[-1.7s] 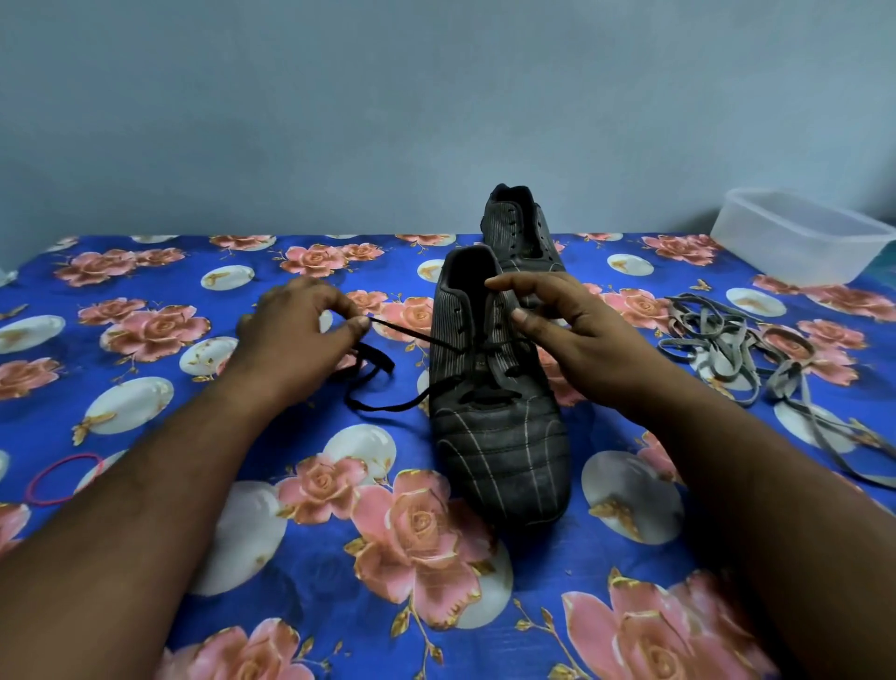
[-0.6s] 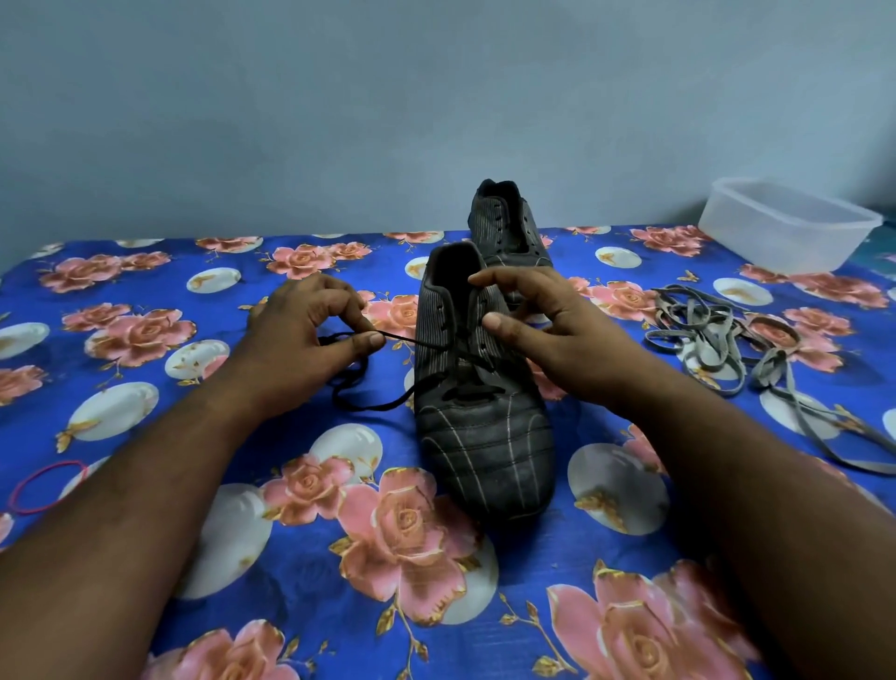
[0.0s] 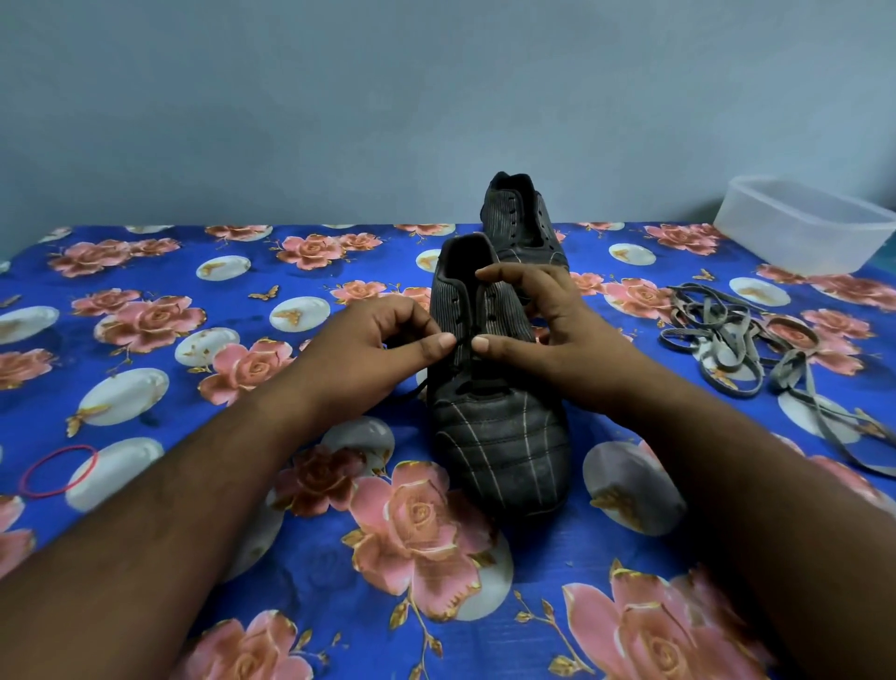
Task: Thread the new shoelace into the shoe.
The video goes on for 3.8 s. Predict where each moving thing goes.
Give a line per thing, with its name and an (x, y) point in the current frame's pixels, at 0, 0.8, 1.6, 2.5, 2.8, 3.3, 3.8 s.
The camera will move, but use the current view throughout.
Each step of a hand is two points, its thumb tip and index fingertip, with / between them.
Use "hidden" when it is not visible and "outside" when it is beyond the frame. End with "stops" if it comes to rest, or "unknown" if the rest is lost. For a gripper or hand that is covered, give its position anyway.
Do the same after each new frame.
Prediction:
black shoelace: (445, 359) (444, 356) (386, 359) (360, 343) (363, 352) (418, 363) (423, 359)
left hand: (454, 338)/(440, 348) (445, 337)/(441, 351) (343, 317)/(344, 325) (203, 316)/(211, 303) (239, 319)/(250, 294) (420, 403)/(411, 395) (426, 398)/(411, 400)
right hand: (476, 345)/(477, 274) (480, 352)/(476, 267) (502, 361)/(490, 276) (498, 360)/(487, 271) (499, 359)/(488, 272) (498, 359)/(487, 272) (470, 351)/(464, 315)

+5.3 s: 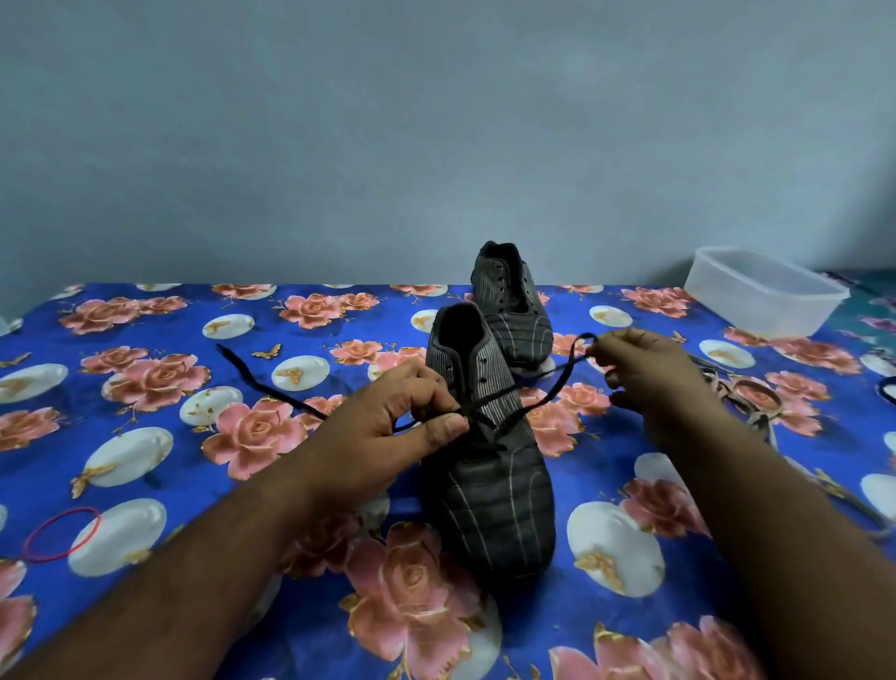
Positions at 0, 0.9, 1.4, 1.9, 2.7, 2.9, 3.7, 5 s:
black shoelace: (490, 402) (472, 420) (494, 387) (494, 415) (479, 398) (489, 405) (500, 373) (482, 413)
left hand: (465, 421)/(456, 433) (467, 424)/(464, 429) (442, 410)/(424, 420) (496, 421)/(491, 414) (442, 373)/(445, 332) (489, 409)/(485, 417) (486, 381)/(487, 374) (480, 381)/(479, 377)
right hand: (589, 345)/(591, 347) (476, 418)/(475, 422) (631, 318)/(614, 337) (500, 405)/(508, 428) (513, 383)/(516, 413) (501, 395)/(502, 420) (519, 369)/(516, 377) (518, 379)/(497, 351)

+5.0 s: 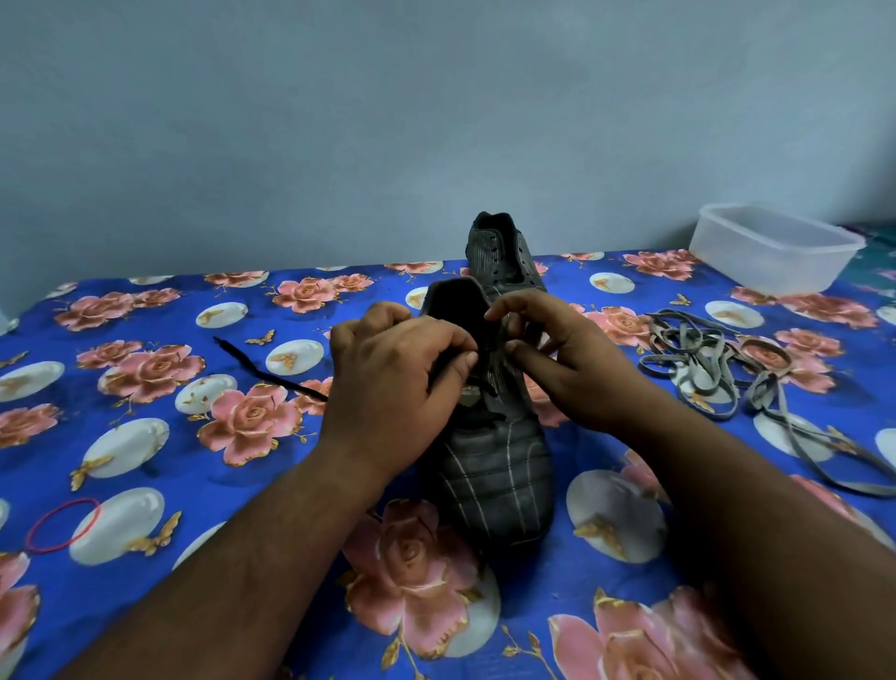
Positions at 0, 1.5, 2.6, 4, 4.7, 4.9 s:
black shoelace: (473, 386) (473, 382) (490, 374) (469, 387) stops
left hand: (469, 353)/(469, 349) (455, 353)/(462, 360) (425, 344)/(435, 309) (431, 388)/(428, 394) (413, 369)/(407, 383) (439, 368)/(421, 388)
right hand: (512, 350)/(488, 322) (497, 373)/(489, 349) (644, 278)/(638, 286) (502, 366)/(501, 354) (518, 349)/(520, 350) (519, 347)/(519, 350)

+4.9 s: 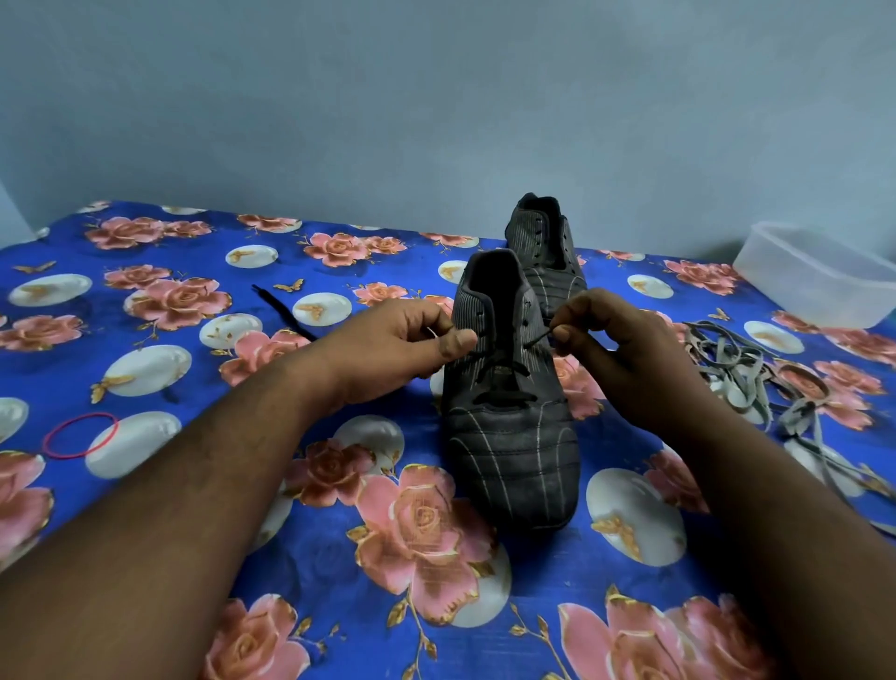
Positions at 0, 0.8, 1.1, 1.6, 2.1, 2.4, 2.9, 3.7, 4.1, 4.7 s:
left hand: (478, 339)/(452, 358) (488, 372)/(480, 373) (475, 370)/(479, 375) (475, 377)/(469, 381) (461, 354)/(450, 348) (445, 358)/(450, 350) (456, 321)/(442, 372) (452, 335)/(444, 335) (477, 319)/(459, 312) (501, 342)/(473, 296)
right hand: (560, 332)/(559, 336) (555, 340)/(555, 339) (556, 337)/(557, 339) (556, 335)/(558, 337) (564, 334)/(563, 336) (576, 323)/(573, 326) (567, 347)/(562, 337) (612, 306)/(604, 347) (571, 354)/(574, 352) (581, 358)/(588, 362)

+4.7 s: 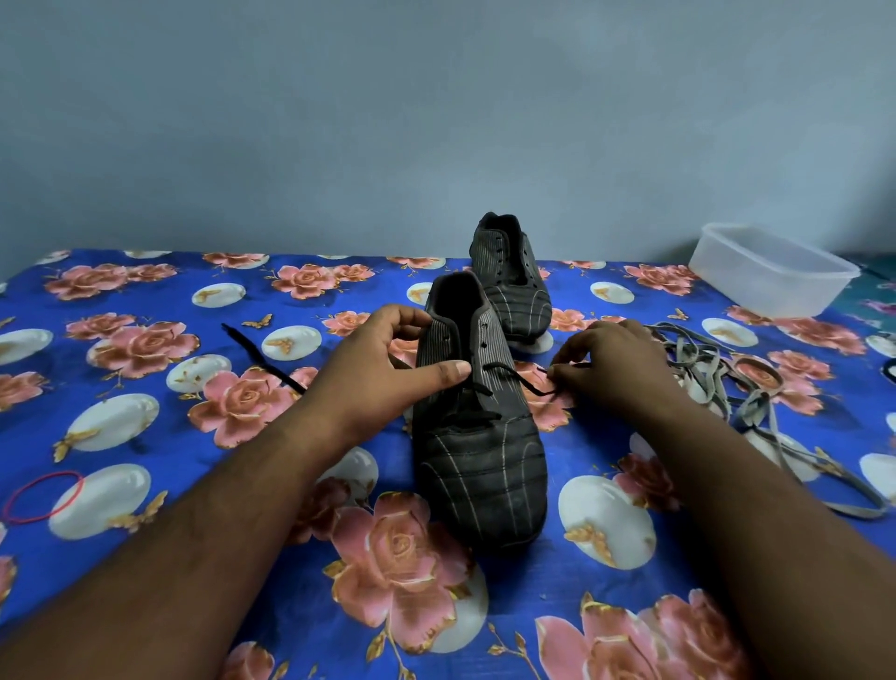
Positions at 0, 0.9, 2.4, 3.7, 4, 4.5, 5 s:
black shoelace: (483, 383) (509, 383) (463, 387) (445, 383) (437, 381) stops
left hand: (464, 363)/(435, 320) (475, 366)/(441, 321) (448, 385)/(446, 353) (442, 359)/(437, 361) (408, 351)/(412, 357) (383, 323)/(381, 324) (423, 352)/(412, 357)
right hand: (548, 369)/(555, 373) (534, 319)/(529, 308) (471, 364)/(471, 369) (495, 334)/(474, 312) (501, 341)/(480, 319) (510, 335)/(486, 318) (510, 340)/(488, 312)

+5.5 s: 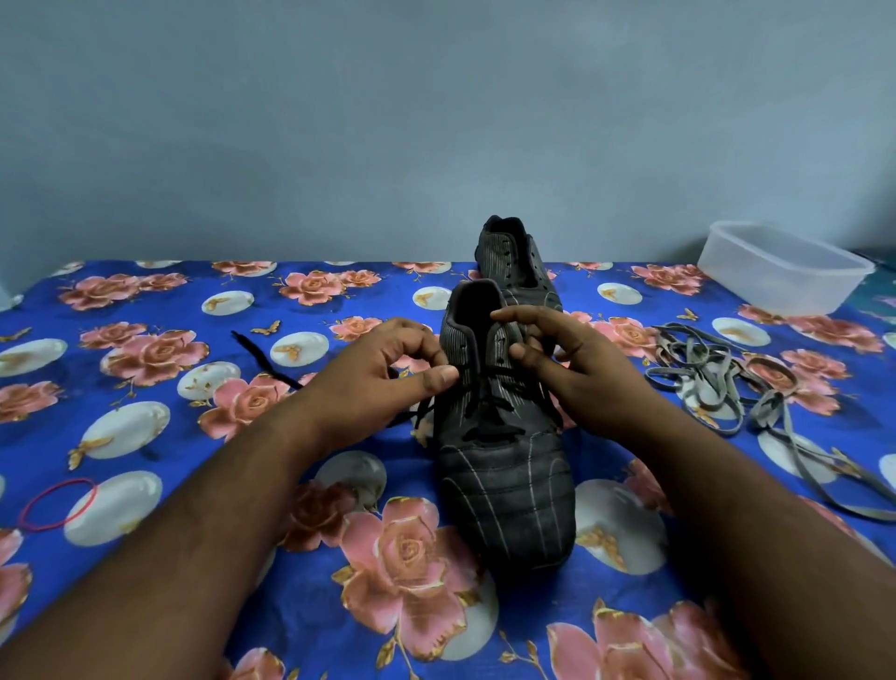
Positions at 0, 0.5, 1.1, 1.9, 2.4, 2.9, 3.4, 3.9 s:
black shoelace: (451, 390) (430, 381) (425, 384) (454, 390) (457, 388) (458, 390) (453, 389) (460, 391)
left hand: (452, 372)/(445, 375) (382, 315)/(374, 319) (399, 337)/(385, 347) (449, 365)/(438, 370) (435, 348)/(427, 366) (449, 365)/(440, 378) (439, 350)/(430, 374) (460, 353)/(444, 395)
right hand: (514, 345)/(494, 316) (515, 346)/(495, 317) (515, 347)/(497, 319) (506, 355)/(515, 361) (501, 379)/(503, 380) (509, 345)/(484, 323) (508, 349)/(501, 326) (485, 373)/(484, 357)

